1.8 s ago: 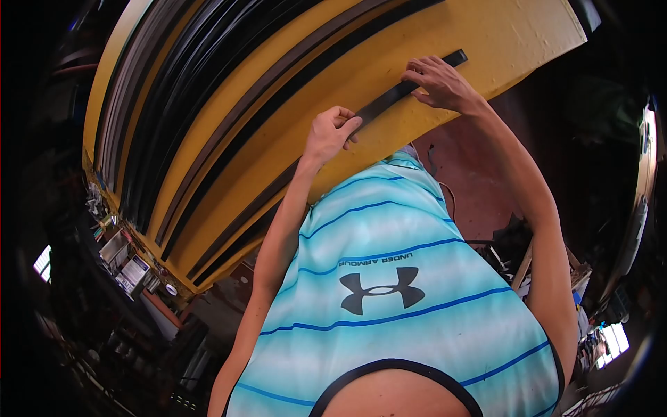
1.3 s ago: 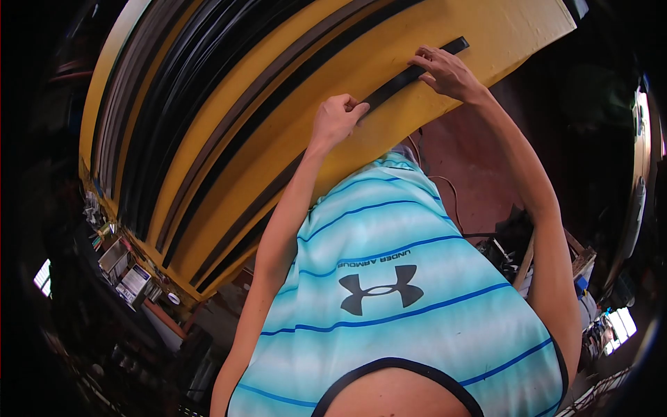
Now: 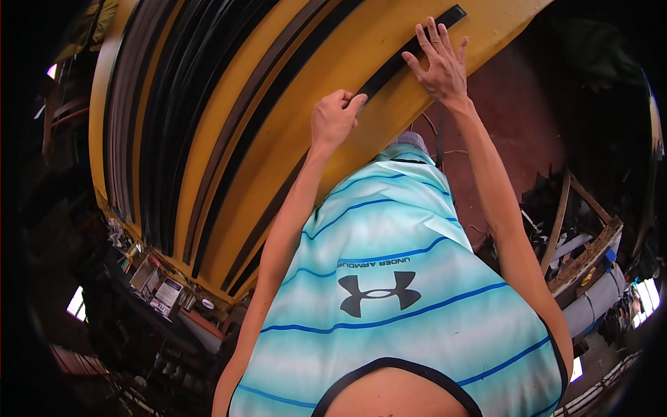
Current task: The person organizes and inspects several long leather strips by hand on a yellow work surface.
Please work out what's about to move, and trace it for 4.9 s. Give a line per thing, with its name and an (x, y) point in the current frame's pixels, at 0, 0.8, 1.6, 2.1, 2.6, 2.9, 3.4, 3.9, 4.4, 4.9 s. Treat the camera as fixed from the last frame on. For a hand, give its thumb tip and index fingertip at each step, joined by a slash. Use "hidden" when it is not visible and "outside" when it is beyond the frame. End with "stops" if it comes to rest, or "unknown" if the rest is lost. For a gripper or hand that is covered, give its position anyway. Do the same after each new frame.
long black leather strip: (369, 90) (385, 75) (384, 75) (386, 76) (385, 76) (385, 76) (385, 77) (384, 75) (383, 74) (380, 84)
left hand: (363, 97)/(355, 105) (383, 78)/(374, 96) (379, 81)/(371, 99) (384, 82)/(372, 99) (382, 83)/(373, 99) stops

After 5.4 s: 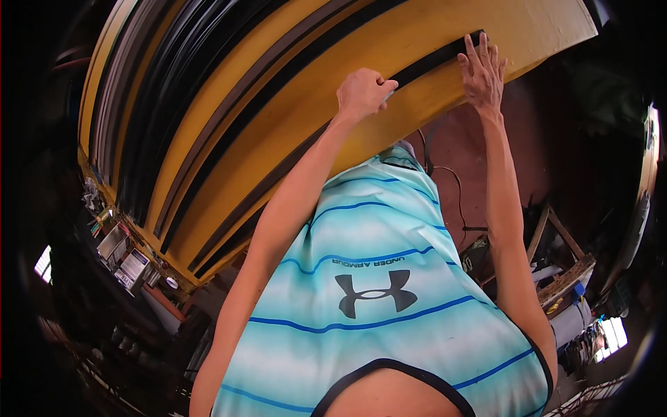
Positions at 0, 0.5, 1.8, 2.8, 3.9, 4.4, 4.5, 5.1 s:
long black leather strip: (399, 79) (400, 82) (376, 96) stops
left hand: (395, 84)/(385, 94) (397, 84)/(386, 96) (373, 99)/(361, 113) (371, 101)/(360, 112) (369, 104)/(362, 120) stops
right hand: (457, 54)/(466, 34) (416, 85)/(397, 67) (406, 81)/(408, 71) (398, 78)/(409, 69) stops

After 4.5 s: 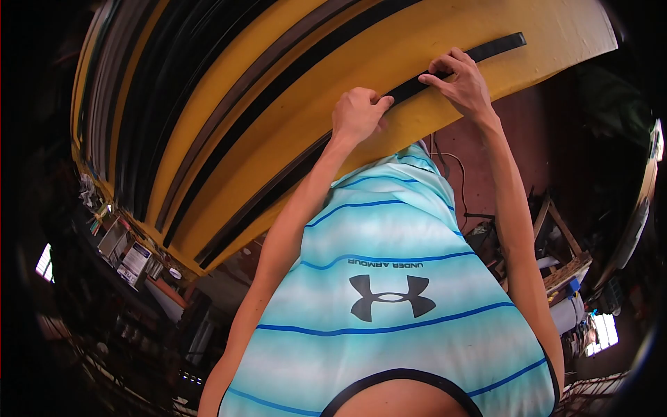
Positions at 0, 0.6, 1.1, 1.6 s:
right hand: (423, 77)/(436, 69) (425, 77)/(435, 70) (432, 87)/(427, 62) (403, 100)/(395, 87)

